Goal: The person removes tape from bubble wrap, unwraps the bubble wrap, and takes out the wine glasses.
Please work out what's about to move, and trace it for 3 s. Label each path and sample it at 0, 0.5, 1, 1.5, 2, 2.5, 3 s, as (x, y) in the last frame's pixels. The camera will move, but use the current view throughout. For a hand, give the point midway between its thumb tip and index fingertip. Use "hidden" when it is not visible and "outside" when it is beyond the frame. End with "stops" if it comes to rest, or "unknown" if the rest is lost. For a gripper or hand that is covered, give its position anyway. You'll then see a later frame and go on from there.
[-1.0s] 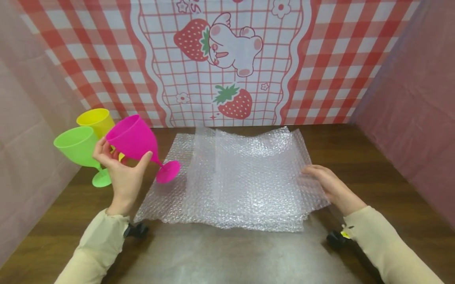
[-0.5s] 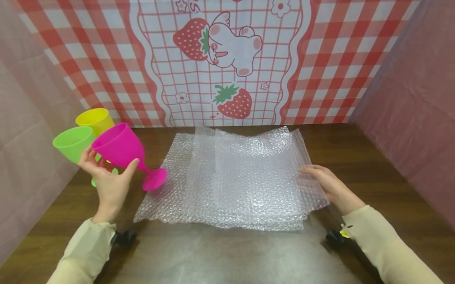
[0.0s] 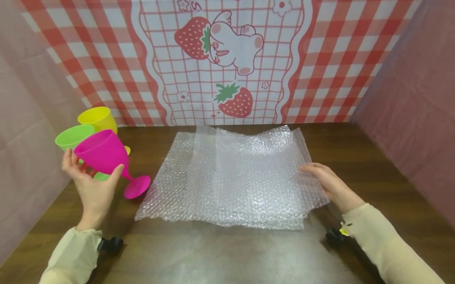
pink plastic wine glass: (108, 159) (77, 166) (56, 173) (55, 175) (57, 174) (58, 172) hidden
left hand: (104, 156) (72, 165) (53, 173) (53, 175) (57, 173) (58, 170) unknown

